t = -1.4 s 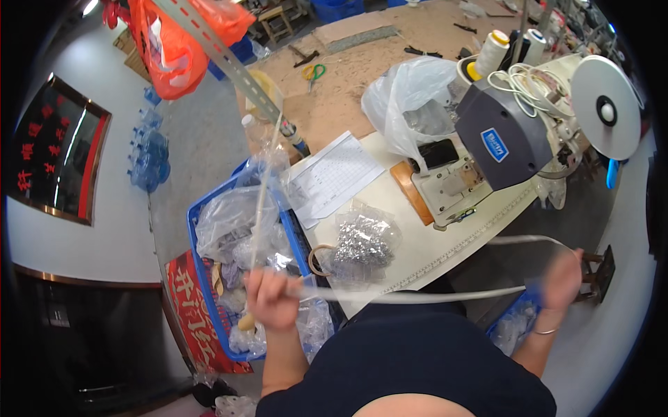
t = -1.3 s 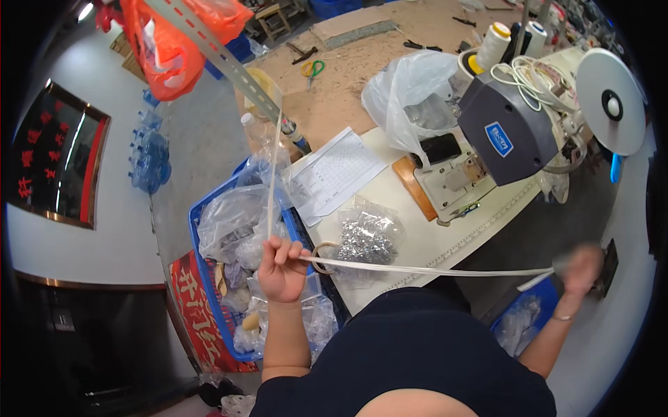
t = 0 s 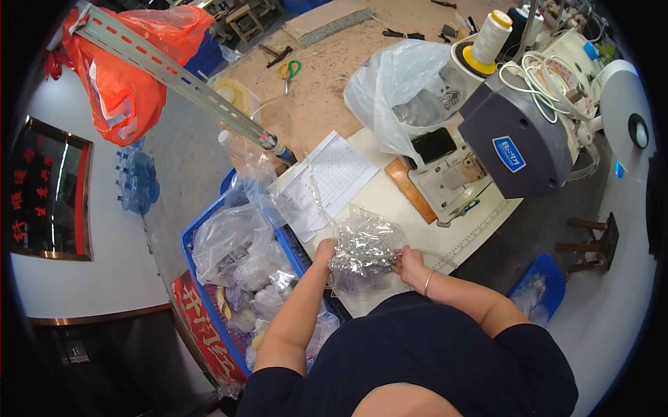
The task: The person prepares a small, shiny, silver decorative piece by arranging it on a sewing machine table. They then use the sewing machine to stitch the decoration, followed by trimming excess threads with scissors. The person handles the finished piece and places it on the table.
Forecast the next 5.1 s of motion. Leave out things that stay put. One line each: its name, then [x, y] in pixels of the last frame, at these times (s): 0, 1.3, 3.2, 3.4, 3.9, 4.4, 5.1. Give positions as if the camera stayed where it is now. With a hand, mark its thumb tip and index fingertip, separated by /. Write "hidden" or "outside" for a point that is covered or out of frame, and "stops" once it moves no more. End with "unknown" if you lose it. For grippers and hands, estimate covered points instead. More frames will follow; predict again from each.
bundle of shiny silver and clear pieces: [364, 255] [398, 222] [408, 227] [408, 222] [392, 217] [375, 208] [367, 221]
long white tying strip: [362, 257] [373, 207] [405, 225] [408, 218] [394, 213] [376, 206] [352, 221]
left hand: [335, 241]/[341, 244] [376, 230]/[385, 223] [334, 232]/[331, 224] [357, 225]/[357, 219] [349, 213]/[352, 206] [339, 210]/[336, 196] [303, 205]/[305, 201]
right hand: [403, 247]/[393, 251] [417, 189]/[400, 196] [465, 205]/[455, 207] [452, 199]/[446, 205] [438, 178]/[427, 185] [411, 181]/[406, 183] [365, 228]/[362, 207]

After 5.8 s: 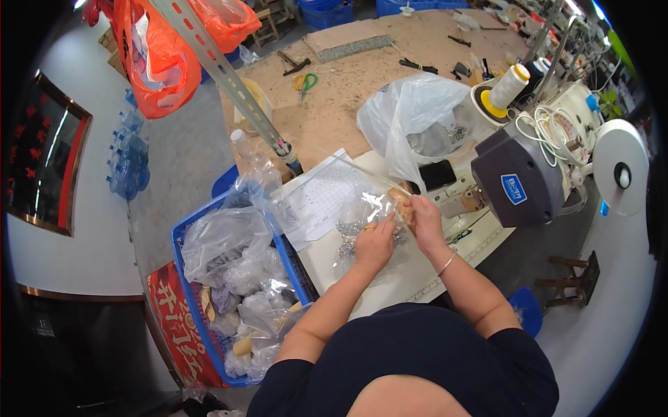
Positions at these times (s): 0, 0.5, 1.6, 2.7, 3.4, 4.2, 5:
bundle of shiny silver and clear pieces: [365, 231] [371, 232] [384, 244] stops
long white tying strip: [402, 217] [407, 234] [381, 224] [379, 235] [389, 235] [384, 236] [380, 234]
left hand: [394, 232]/[393, 222] [389, 228]/[388, 217] [378, 235]/[374, 230] [344, 235]/[342, 234] [374, 229]/[376, 236] [373, 234]/[368, 237] [371, 226]/[371, 232]
right hand: [411, 200]/[403, 207] [428, 206]/[422, 213] [384, 213]/[393, 204] [416, 232]/[413, 233] [413, 198]/[409, 208] [394, 236]/[401, 228] [392, 237]/[391, 225]

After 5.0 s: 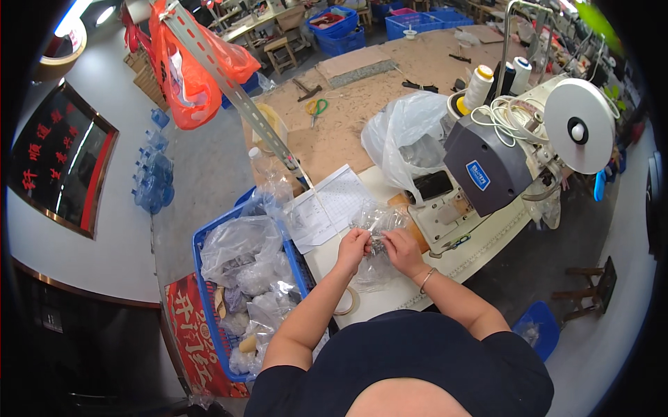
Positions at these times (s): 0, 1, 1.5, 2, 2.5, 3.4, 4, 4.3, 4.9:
long white tying strip: [376, 237] [372, 234] [379, 235] [383, 237] [375, 237] [343, 228] [375, 236] stops
roll of masking tape: [344, 301] [344, 301] [344, 301] [344, 301] [344, 301] [344, 301] [340, 296] [350, 303] [358, 303]
green and blue thread snips: [457, 243] [457, 243] [457, 243] [457, 243] [449, 247] [351, 238] [440, 251] stops
left hand: [368, 231]/[369, 236] [373, 236]/[372, 239] [375, 237]/[374, 239] [363, 244]/[358, 243] [343, 241]/[339, 239] [325, 234]/[320, 227] [357, 308]/[349, 301] [357, 319]/[352, 314] [367, 315]/[362, 307]
right hand: [386, 238]/[384, 227] [374, 243]/[375, 232] [387, 235]/[387, 232] [407, 236]/[403, 236] [457, 249]/[453, 242] [360, 237]/[361, 231] [419, 259]/[415, 248] [368, 292]/[355, 287] [385, 301]/[378, 298]

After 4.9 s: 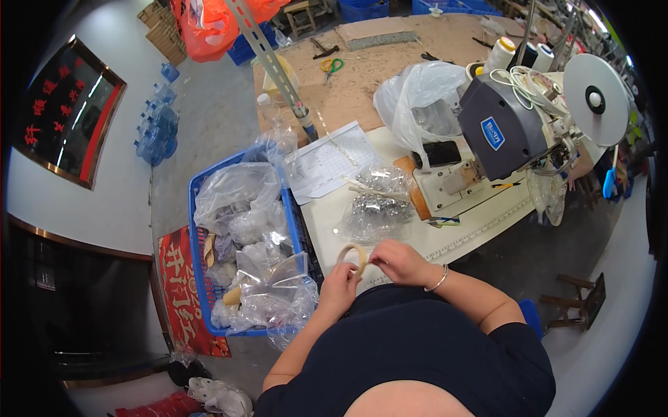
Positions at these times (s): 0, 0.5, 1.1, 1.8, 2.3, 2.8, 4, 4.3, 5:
roll of masking tape: [352, 261] [355, 264] [359, 268] [365, 270] stops
yellow pen with black ends: [506, 185] hidden hidden hidden hidden hidden hidden [453, 207] [411, 172]
small masking tape label: hidden hidden [434, 199] [384, 179] [386, 170] [380, 165] [377, 177] [380, 175] [382, 170]
left hand: [359, 276]/[355, 267] [374, 269]/[371, 268] [377, 275]/[375, 264] [374, 172]/[372, 165] [386, 183]/[381, 180] [383, 178]/[381, 178] [376, 174]/[376, 172] stops
right hand: [380, 262]/[373, 256] [386, 264]/[379, 249] [432, 201]/[433, 198] [386, 167]/[388, 159] [385, 168]/[392, 157] [381, 168]/[383, 163] [507, 211]/[507, 204] [432, 203]/[437, 200] [388, 171]/[391, 172]

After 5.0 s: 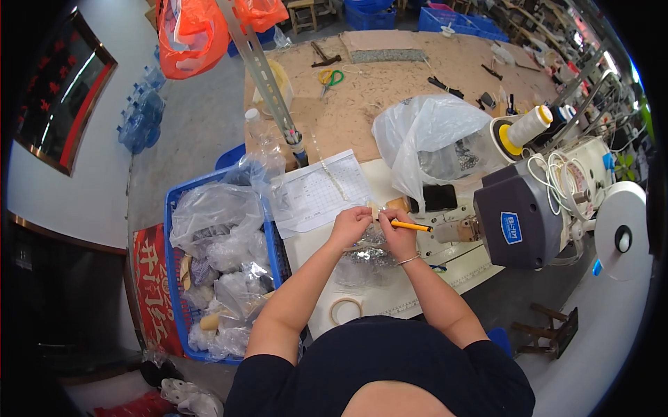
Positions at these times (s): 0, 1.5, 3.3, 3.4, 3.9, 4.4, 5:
bundle of shiny silver and clear pieces: [366, 253] [366, 253] [357, 96] [353, 68] [341, 88] stops
long white tying strip: [366, 248] [366, 248] [346, 85] [337, 60] hidden hidden hidden
yellow pen with black ends: [408, 225] [408, 226] [460, 266] [457, 268] [457, 274] [494, 236] [499, 234]
small masking tape label: [375, 213] [375, 215] [317, 63] [316, 44] [328, 61] hidden hidden
left hand: [370, 219]/[371, 213] [370, 219]/[371, 213] [350, 118]/[345, 112] [354, 81]/[347, 78] [365, 127]/[350, 125] [306, 303]/[301, 292] [228, 296]/[204, 294]
right hand: [382, 217]/[385, 217] [382, 219]/[386, 222] [464, 258]/[471, 253] [463, 260]/[470, 254] [463, 262]/[472, 253] [498, 239]/[504, 229] [499, 236]/[507, 226]

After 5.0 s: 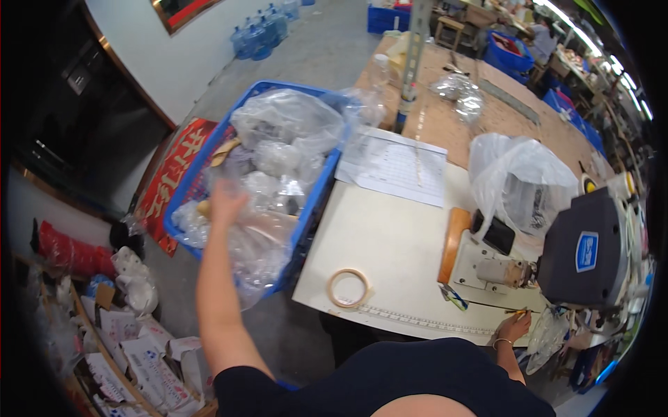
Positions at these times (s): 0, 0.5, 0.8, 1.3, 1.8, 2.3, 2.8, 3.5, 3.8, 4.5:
fan of translucent silver wing-shaped pieces: [254, 231] [279, 281] [487, 348] [491, 355] [442, 337] [420, 299] [424, 298] [419, 298] [423, 298] [428, 297]
white plastic bag of parts: [520, 185] [520, 185] [520, 185] [520, 185] [520, 185] [520, 185] [520, 185] [520, 185] [499, 176] [495, 178]
left hand: [245, 197]/[223, 181] [251, 268]/[184, 227] [479, 339]/[497, 318] [461, 359]/[468, 332] [428, 338]/[432, 318] [420, 303]/[417, 292] [417, 315]/[414, 290] [413, 314]/[411, 284] [422, 316]/[415, 285] [421, 312]/[417, 282]
right hand: [519, 315]/[530, 310] [497, 325]/[500, 315] [452, 366]/[457, 329] [476, 358]/[474, 339] [502, 232]/[504, 225] [491, 227]/[491, 216] [500, 238]/[501, 226] [514, 243]/[514, 234] [474, 217]/[466, 211] [510, 227]/[509, 221]

